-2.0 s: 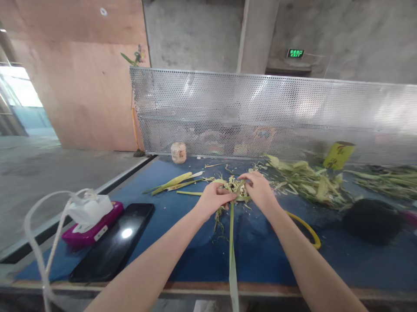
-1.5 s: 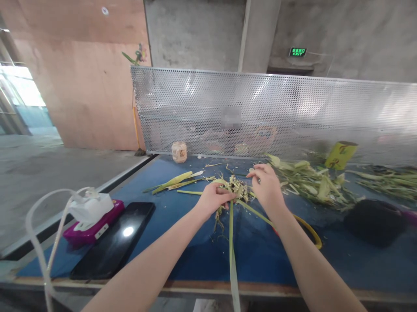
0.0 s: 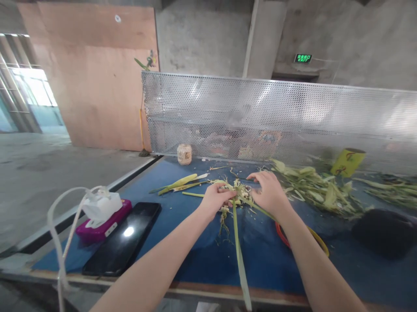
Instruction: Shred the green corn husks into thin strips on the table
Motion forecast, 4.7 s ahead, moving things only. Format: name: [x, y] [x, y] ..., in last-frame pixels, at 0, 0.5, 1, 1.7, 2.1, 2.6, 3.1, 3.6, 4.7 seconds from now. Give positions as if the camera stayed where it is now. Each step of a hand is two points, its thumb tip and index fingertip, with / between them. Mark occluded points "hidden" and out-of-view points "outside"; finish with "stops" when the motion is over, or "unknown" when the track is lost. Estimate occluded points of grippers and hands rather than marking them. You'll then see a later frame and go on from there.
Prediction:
green corn husk strips: [235, 197] [237, 198] [237, 199] [231, 188] [231, 188] [235, 186] stops
left hand: [240, 192]/[230, 186] [242, 197]/[232, 189] [242, 197]/[231, 190] [230, 183]/[219, 178] [232, 185]/[221, 177] [232, 184]/[222, 176] [235, 185]/[225, 176] stops
right hand: [255, 190]/[248, 181] [260, 185]/[255, 184] [257, 185]/[245, 181] [236, 196]/[229, 187] [235, 195]/[229, 193] [236, 188]/[234, 191] [242, 183]/[243, 183] [243, 181]/[244, 184] [240, 186]/[244, 192]

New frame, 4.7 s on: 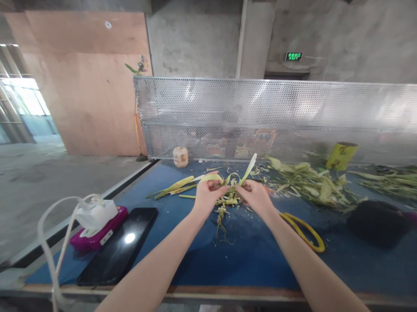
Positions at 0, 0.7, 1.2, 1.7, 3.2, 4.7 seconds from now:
right hand: [235, 186]/[239, 192] [242, 192]/[241, 192] [241, 190]/[229, 187] [236, 197]/[229, 196] [238, 192]/[231, 193] [238, 185]/[233, 186]

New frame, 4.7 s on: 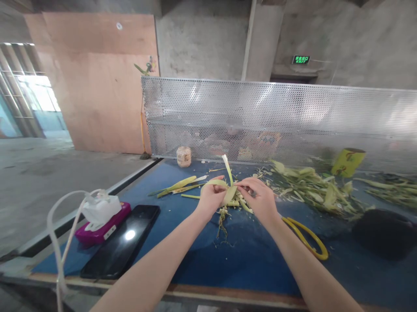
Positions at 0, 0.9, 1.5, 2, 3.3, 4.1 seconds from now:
green corn husk strips: [231, 188] [231, 193] [235, 191] [242, 193] [236, 190] [235, 194]
left hand: [236, 190]/[225, 177] [244, 201]/[235, 184] [238, 186]/[239, 189] [241, 194]/[238, 184] [232, 190]/[231, 183] [236, 193]/[228, 181]
right hand: [241, 187]/[236, 188] [236, 193]/[234, 195] [238, 191]/[240, 177] [255, 177]/[253, 170] [243, 190]/[241, 190] [238, 194]/[240, 195]

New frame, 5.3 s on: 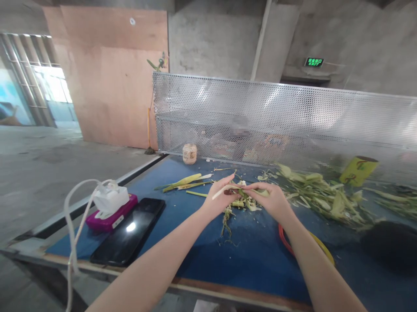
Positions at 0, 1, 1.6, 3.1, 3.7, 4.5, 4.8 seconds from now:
left hand: [243, 195]/[238, 174] [242, 197]/[237, 172] [241, 189]/[225, 166] [243, 191]/[225, 167] [240, 188]/[227, 169] [239, 188]/[225, 168] [238, 188]/[225, 172]

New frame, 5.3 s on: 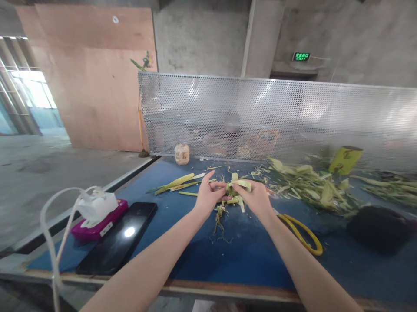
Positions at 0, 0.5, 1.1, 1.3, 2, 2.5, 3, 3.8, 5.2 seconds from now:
green corn husk strips: [233, 185] [234, 185] [231, 182] [230, 183] [228, 178] [237, 180] [238, 177] [237, 177] [232, 183]
left hand: [229, 188]/[215, 172] [229, 188]/[214, 171] [224, 183]/[213, 173] [221, 182]/[212, 174] [216, 176]/[212, 170] [225, 181]/[219, 172] [230, 182]/[222, 174] [211, 174]/[199, 168] [221, 175]/[203, 165]
right hand: [235, 185]/[232, 185] [235, 186]/[232, 188] [239, 183]/[240, 179] [237, 184]/[241, 192] [229, 189]/[241, 177] [230, 185]/[242, 167] [234, 182]/[233, 180] [241, 178]/[239, 182] [234, 186]/[233, 185]

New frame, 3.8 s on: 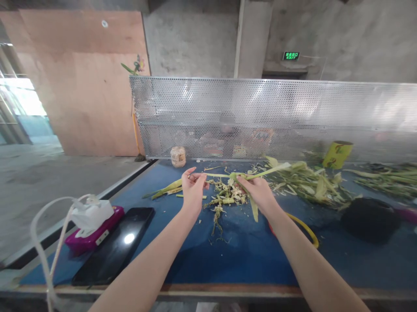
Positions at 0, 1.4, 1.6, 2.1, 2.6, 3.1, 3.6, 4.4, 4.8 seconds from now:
green corn husk strips: [233, 178] [228, 183] [230, 183] [228, 184] [224, 185] [221, 184] [222, 182] [229, 188] [230, 187]
left hand: [207, 176]/[195, 170] [217, 177]/[199, 167] [226, 183]/[205, 170] [230, 188]/[207, 167] [220, 179]/[204, 169] [216, 176]/[196, 167] [209, 171]/[191, 165] [227, 184]/[214, 171] [232, 192]/[212, 166]
right hand: [237, 178]/[236, 182] [230, 187]/[229, 185] [229, 187]/[225, 181] [232, 183]/[227, 183] [230, 187]/[228, 184] [232, 189]/[233, 192] [236, 187]/[237, 190] [232, 183]/[237, 184] [237, 178]/[243, 184]

